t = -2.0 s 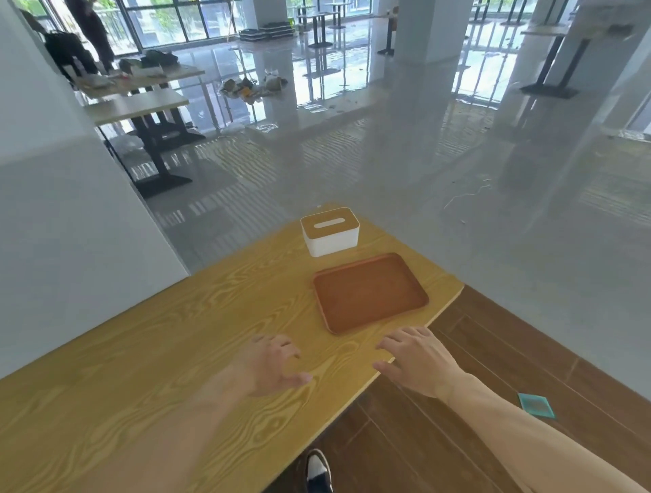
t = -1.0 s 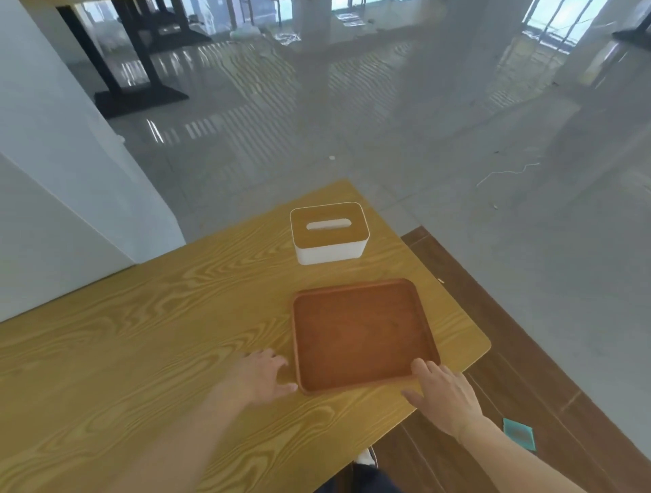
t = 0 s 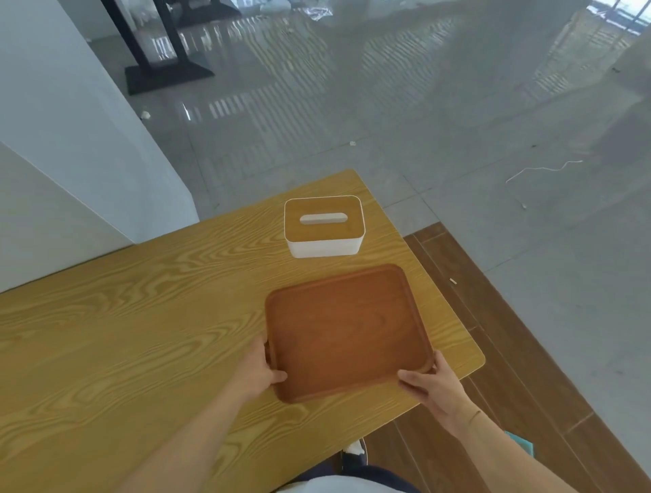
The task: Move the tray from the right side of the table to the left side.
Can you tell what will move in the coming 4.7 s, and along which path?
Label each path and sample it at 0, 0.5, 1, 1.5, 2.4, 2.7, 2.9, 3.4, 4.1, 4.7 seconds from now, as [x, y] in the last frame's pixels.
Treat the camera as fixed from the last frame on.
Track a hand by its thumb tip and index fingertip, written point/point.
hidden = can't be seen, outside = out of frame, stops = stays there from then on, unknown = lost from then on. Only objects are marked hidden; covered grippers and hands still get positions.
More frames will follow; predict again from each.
brown wooden tray: [348, 332] [292, 351] [191, 421] outside outside [12, 415] [33, 391] [61, 353] [66, 338] [63, 334]
left hand: [284, 380]/[271, 338] [229, 437]/[201, 408] outside outside outside outside outside outside [4, 391]/outside [33, 414]/outside
right hand: [397, 381]/[410, 354] [346, 393]/[345, 363] [267, 443]/[266, 411] outside/[165, 491] outside/[95, 451] [62, 455]/[105, 421] [76, 432]/[110, 411] [102, 388]/[120, 382] [117, 367]/[156, 364] [125, 364]/[155, 316]

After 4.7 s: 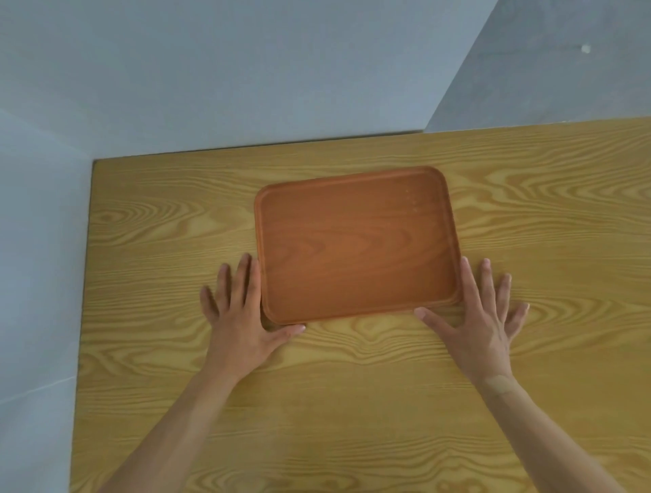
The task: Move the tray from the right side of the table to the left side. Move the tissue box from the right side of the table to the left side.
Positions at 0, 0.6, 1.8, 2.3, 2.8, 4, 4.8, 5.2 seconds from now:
brown wooden tray: [358, 244] [360, 207] stops
left hand: [305, 326]/[253, 261] [304, 284]/[256, 219] [320, 341]/[290, 271] outside/[488, 438] outside outside outside outside
right hand: [417, 308]/[466, 258] [414, 268]/[464, 222] [488, 339]/[490, 289] outside outside outside outside outside

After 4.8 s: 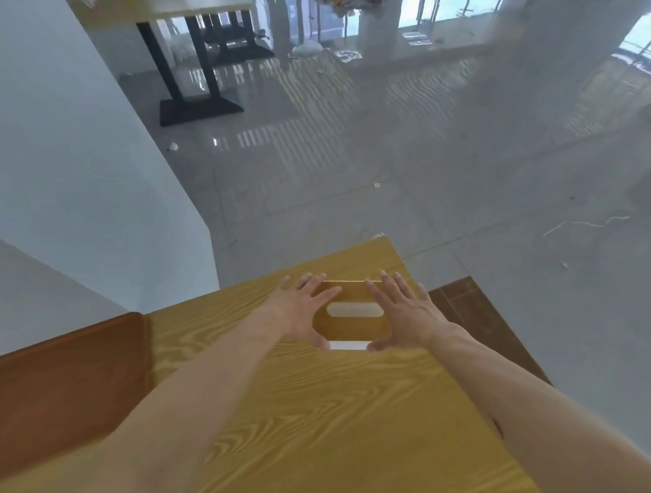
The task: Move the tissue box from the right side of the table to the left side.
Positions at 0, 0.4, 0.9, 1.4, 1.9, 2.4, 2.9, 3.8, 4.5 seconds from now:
white tissue box with wooden lid: [353, 314] [352, 314] [341, 342] [282, 439] outside outside outside outside outside
left hand: [329, 347]/[337, 284] [332, 347]/[344, 282] [320, 387]/[327, 306] outside/[244, 407] outside outside outside outside outside
right hand: [367, 347]/[368, 277] [370, 346]/[359, 280] [371, 375]/[340, 302] [325, 475]/[257, 400] outside outside outside outside outside

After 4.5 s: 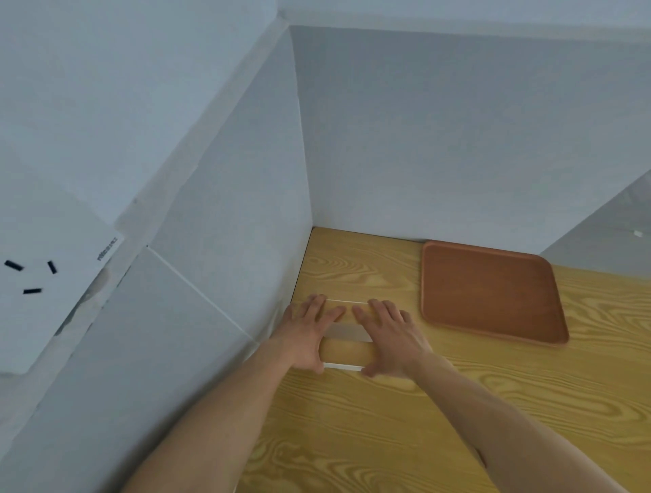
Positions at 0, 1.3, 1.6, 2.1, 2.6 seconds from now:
white tissue box with wooden lid: [346, 335] [344, 308] [340, 274] [340, 240] [340, 234]
left hand: [318, 368]/[340, 306] [338, 365]/[336, 322] [334, 318]/[333, 284] [329, 280]/[331, 249] [330, 276]/[333, 240]
right hand: [364, 372]/[357, 304] [373, 375]/[366, 329] [366, 331]/[357, 289] [363, 288]/[355, 252] [368, 284]/[355, 246]

